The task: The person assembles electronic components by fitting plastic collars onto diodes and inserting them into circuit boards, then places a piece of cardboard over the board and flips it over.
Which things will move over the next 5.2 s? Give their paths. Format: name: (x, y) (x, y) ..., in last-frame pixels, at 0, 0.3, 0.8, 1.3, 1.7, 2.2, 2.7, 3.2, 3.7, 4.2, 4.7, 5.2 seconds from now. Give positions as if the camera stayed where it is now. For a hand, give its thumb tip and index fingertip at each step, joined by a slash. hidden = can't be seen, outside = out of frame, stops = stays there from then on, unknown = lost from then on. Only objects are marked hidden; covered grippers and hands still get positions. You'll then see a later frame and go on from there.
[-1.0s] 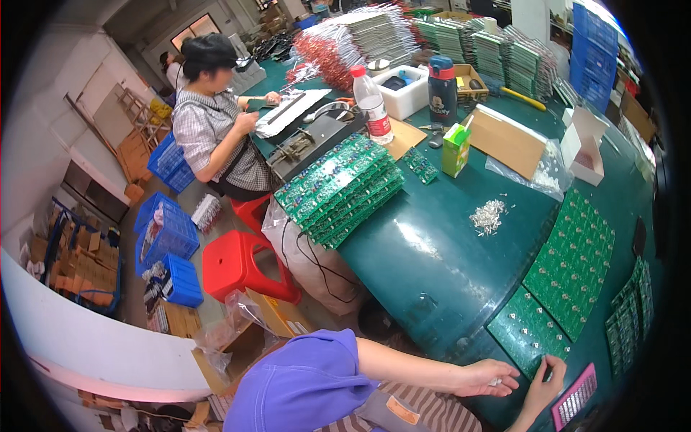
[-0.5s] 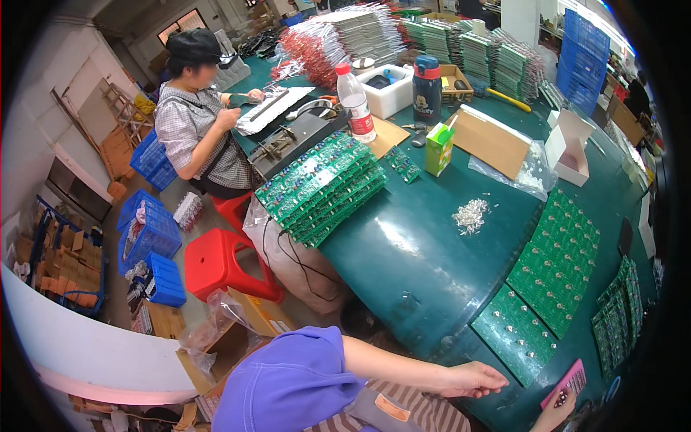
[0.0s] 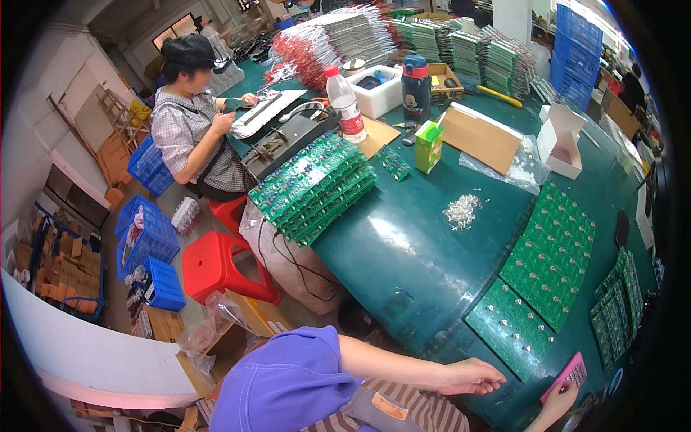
brown cardboard sheet: (482, 138) (482, 138) (482, 138) (482, 138) (482, 138) (482, 138) (482, 138) (482, 138) (482, 138) (482, 138) (483, 136) (543, 92)
handful of white plastic collars: hidden hidden hidden (471, 371) (463, 380) (461, 355) (463, 329) (485, 244) (514, 152) hidden hidden hidden
small metal diode: hidden hidden (509, 382) (491, 383) (538, 356) stops
left hand: (500, 376)/(502, 381) (504, 380)/(505, 384) (505, 379)/(505, 381) (488, 380)/(493, 377) (484, 373)/(487, 377) (477, 338)/(481, 349) (473, 310)/(483, 318) (498, 223)/(505, 232) (515, 137)/(513, 145) (497, 145)/(495, 136) (478, 166)/(493, 152) (500, 89)/(515, 82)
right hand: (563, 385)/(566, 385) (564, 384)/(568, 385) (510, 389)/(513, 387) (492, 387)/(498, 383) (539, 361)/(542, 360) (538, 359)/(540, 357) (534, 359)/(538, 359) (535, 365)/(540, 363) unknown

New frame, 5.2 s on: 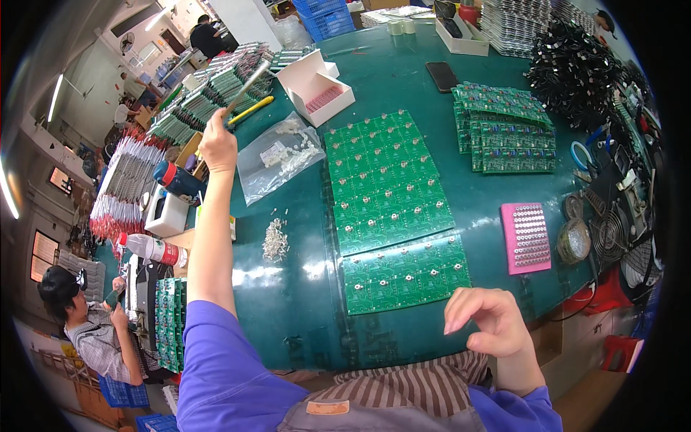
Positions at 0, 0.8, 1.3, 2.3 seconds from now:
brown cardboard sheet: (244, 90) (396, 196) (398, 248) (403, 338)
narrow green circuit board panel: (406, 271) (406, 271) (406, 271) (394, 282)
left hand: (220, 126)/(223, 108) (331, 235)/(241, 155) (351, 282)/(340, 255) (338, 308)/(326, 301)
right hand: (464, 342)/(460, 323) (489, 224)/(493, 204) (461, 246)/(466, 234) (474, 281)/(465, 273)

